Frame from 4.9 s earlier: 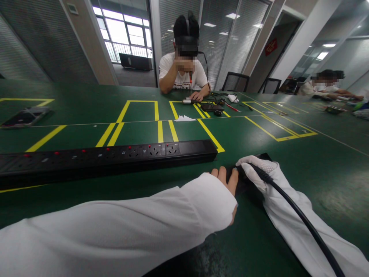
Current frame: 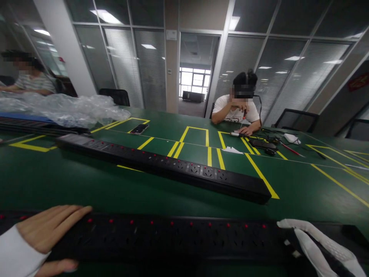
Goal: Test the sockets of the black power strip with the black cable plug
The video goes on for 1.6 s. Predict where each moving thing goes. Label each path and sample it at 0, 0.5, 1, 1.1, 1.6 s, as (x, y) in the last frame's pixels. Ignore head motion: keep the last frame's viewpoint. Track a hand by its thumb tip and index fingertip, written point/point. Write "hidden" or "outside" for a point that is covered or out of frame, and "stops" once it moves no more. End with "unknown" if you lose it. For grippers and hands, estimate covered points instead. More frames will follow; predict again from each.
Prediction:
black cable plug: hidden (252, 236) (201, 172) (200, 171) (203, 173)
longer black power strip: hidden (104, 215) (154, 189) (153, 188) (162, 190)
shorter black power strip: (156, 165) (156, 165) (156, 165) (156, 165) (140, 156)

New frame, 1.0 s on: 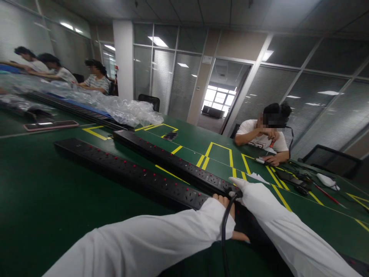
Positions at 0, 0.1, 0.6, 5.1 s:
black cable plug: (236, 194) (235, 193) (236, 195) (192, 184)
longer black power strip: (183, 197) (183, 196) (200, 167) (200, 167)
shorter black power strip: (168, 161) (168, 161) (170, 161) (203, 207)
left hand: (252, 242)/(228, 206) (248, 238)/(228, 205) (167, 166)/(172, 151) (172, 186)/(175, 179)
right hand: (237, 194)/(229, 178) (234, 195)/(229, 180) (236, 201)/(232, 185) (189, 174)/(186, 182)

